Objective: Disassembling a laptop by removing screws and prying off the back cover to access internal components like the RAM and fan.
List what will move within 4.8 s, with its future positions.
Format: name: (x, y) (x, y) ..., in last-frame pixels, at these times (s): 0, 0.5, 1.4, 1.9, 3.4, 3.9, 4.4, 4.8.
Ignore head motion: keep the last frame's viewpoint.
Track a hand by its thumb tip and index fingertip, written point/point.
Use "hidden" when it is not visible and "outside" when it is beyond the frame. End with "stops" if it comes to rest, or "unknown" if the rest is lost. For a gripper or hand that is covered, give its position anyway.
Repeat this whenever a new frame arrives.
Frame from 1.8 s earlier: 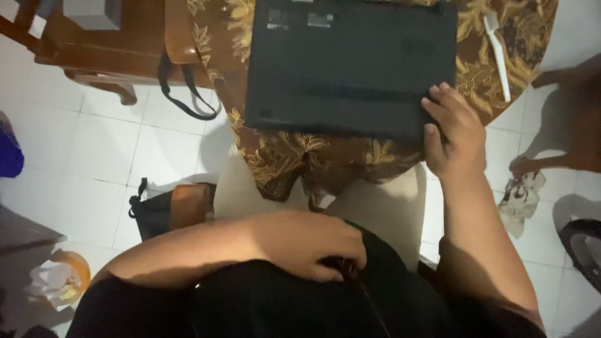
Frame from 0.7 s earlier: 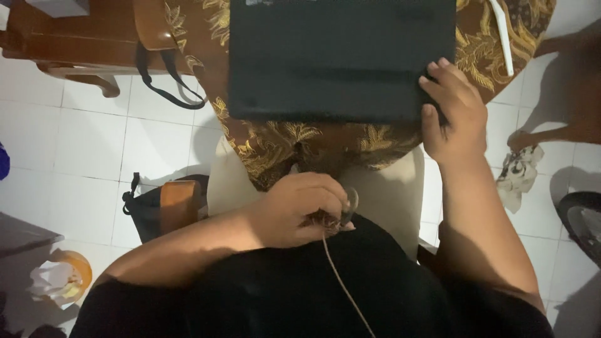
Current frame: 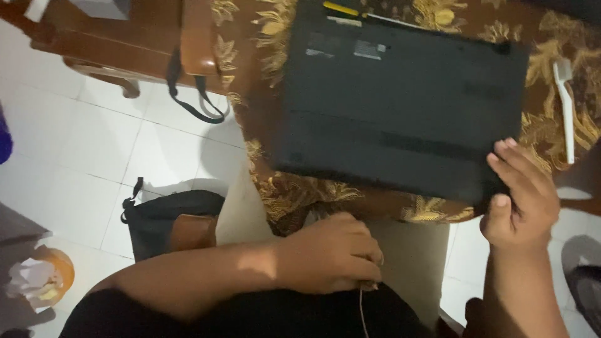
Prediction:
black laptop: (399, 111) (424, 99) (438, 98) (412, 98) (400, 111) (397, 106) (408, 111) (403, 110)
laptop back cover: (402, 131) (414, 125) (424, 125) (409, 124) (404, 134) (399, 131) (408, 132) (405, 131)
left hand: (375, 285)/(375, 281) (366, 282)/(370, 278) (368, 295)/(366, 300) (366, 278)/(369, 284) (341, 204)/(333, 144) (329, 179)/(324, 127) (334, 179)/(324, 124) (336, 181)/(323, 122)
right hand: (500, 198)/(492, 158) (538, 209)/(511, 151) (548, 212)/(529, 148) (537, 206)/(516, 150) (442, 218)/(473, 162) (440, 206)/(467, 164) (545, 189)/(525, 144) (505, 185)/(506, 144)

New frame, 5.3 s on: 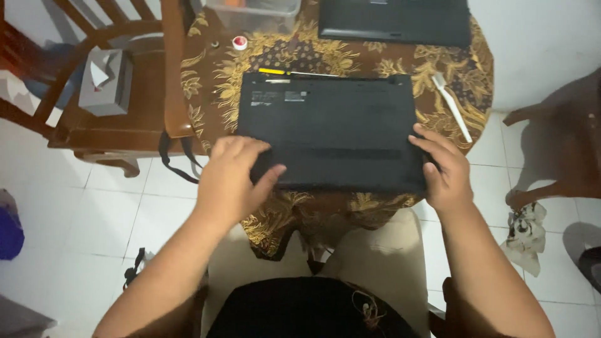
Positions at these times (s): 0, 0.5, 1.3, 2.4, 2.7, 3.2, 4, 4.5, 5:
yellow and black screwdriver: (293, 73) (293, 74) (292, 53) (344, 139) (344, 148) (337, 157) (339, 162) (338, 171) (337, 155)
left hand: (281, 171)/(268, 149) (271, 82)/(272, 65) (301, 61)/(303, 47) (317, 197)/(329, 144) (316, 196)/(329, 142) (321, 203)/(327, 143) (318, 179)/(324, 177) (326, 184)/(318, 181) (324, 178)/(317, 174)
right hand: (426, 166)/(409, 139) (439, 161)/(414, 138) (419, 151)/(425, 129) (327, 148)/(326, 126) (323, 154)/(321, 136) (323, 176)/(323, 143) (338, 163)/(332, 144) (325, 189)/(327, 153) (319, 178)/(320, 133)

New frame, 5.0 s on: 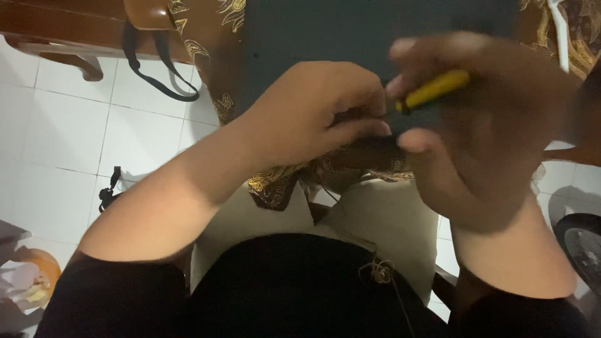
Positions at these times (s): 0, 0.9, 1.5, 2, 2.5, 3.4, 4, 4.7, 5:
laptop back cover: (385, 54) (385, 54) (385, 54) (385, 54) (385, 54) (385, 54) (387, 81) (381, 73) (405, 51)
yellow and black screwdriver: (427, 94) (441, 86) (511, 63) (518, 67) outside outside (579, 170) (551, 127) outside
left hand: (386, 128)/(373, 119) (387, 122)/(389, 117) (373, 116)/(364, 90) (367, 90)/(366, 94) outside outside (341, 169)/(360, 57) (333, 146)/(338, 62) (326, 115)/outside
right hand: (408, 138)/(431, 48) (439, 97)/(485, 27) (588, 78)/(572, 28) (514, 33)/(550, 44) outside outside (397, 166)/(409, 57) (396, 154)/(396, 81) (446, 127)/(456, 81)

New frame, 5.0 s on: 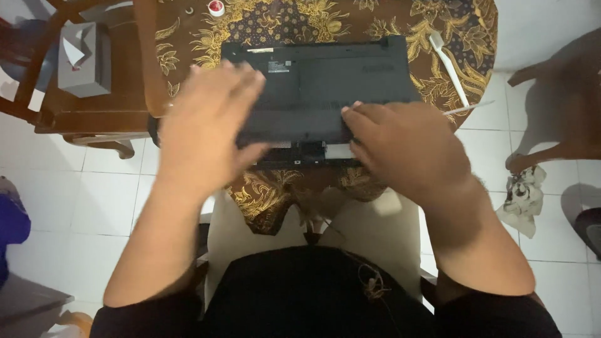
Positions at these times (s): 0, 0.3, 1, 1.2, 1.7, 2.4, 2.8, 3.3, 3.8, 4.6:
laptop back cover: (319, 101) (325, 70) (387, 65) (360, 66) (321, 68) (260, 90) (246, 94) (247, 98) (256, 96) (489, 28)
yellow and black screwdriver: (460, 110) (471, 103) (499, 83) (470, 99) (556, 87) (532, 97) (519, 102) (492, 109) (471, 114) outside
left hand: (272, 149)/(260, 79) (243, 136)/(201, 88) (284, 218)/(308, 144) (281, 162)/(304, 138) (227, 166)/(220, 104) (195, 142)/(163, 96) (188, 147)/(155, 96) (187, 147)/(158, 102) (210, 169)/(196, 125) (271, 149)/(251, 78)
right hand: (354, 144)/(349, 114) (405, 87)/(394, 85) (453, 71)/(466, 62) (432, 83)/(426, 56) (510, 62)/(531, 80) (462, 80)/(483, 64) (460, 83)/(476, 54) (439, 78)/(459, 73) (422, 103)/(432, 84) (548, 62)/outside

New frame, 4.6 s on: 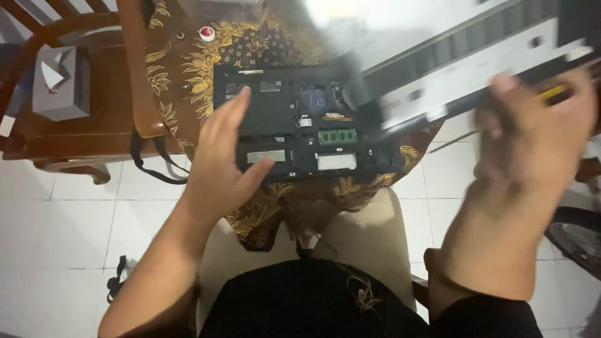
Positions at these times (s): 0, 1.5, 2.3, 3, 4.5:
black laptop: (302, 122) (294, 117) (296, 127) (288, 137) (285, 139)
laptop back cover: (451, 52) (372, 11) hidden hidden hidden
yellow and black screwdriver: (549, 94) (420, 33) (400, 172) (392, 190) (390, 183)
left hand: (271, 160)/(248, 95) (268, 173)/(270, 187) (267, 182)/(263, 181) (324, 191)/(333, 184) (308, 195)/(319, 193)
right hand: (500, 78)/(541, 84) (397, 39)/(404, 16) (382, 162)/(395, 145) (365, 194)/(375, 169) (360, 190)/(371, 166)

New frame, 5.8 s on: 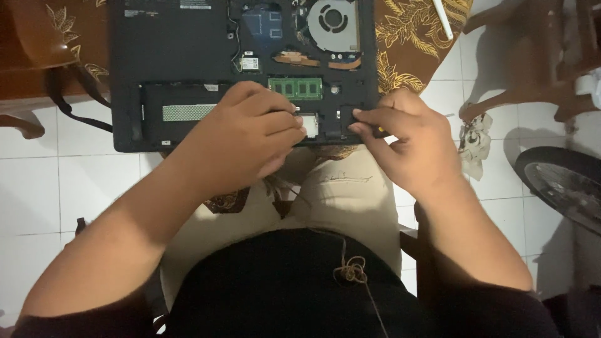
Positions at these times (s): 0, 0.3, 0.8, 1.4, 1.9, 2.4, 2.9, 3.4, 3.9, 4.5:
black laptop: (244, 68) (246, 69) (245, 71) (254, 63) (246, 63) (239, 71) (232, 92) stops
yellow and black screwdriver: (381, 130) (386, 152) (381, 150) (433, 59) (394, 63) stops
white toothbrush: (443, 19) (443, 19) (443, 19) (443, 19) (443, 19) (407, 85) (377, 140) (360, 149) (373, 140) (373, 146)
left hand: (288, 145)/(300, 138) (289, 144)/(300, 139) (290, 145)/(301, 139) (354, 136)/(358, 116) (349, 141)/(348, 119) (343, 136)/(331, 128) (342, 140)/(334, 120) (341, 151)/(336, 117) (345, 149)/(325, 132) (347, 138)/(328, 132)
right hand: (357, 126)/(355, 116) (353, 153)/(359, 131) (359, 148)/(356, 131) (432, 98)/(411, 68) (419, 44)/(417, 23) (460, 10)/outside (419, 198)/(395, 148) (390, 210)/(377, 160) (412, 207)/(392, 150) (416, 200)/(388, 155)

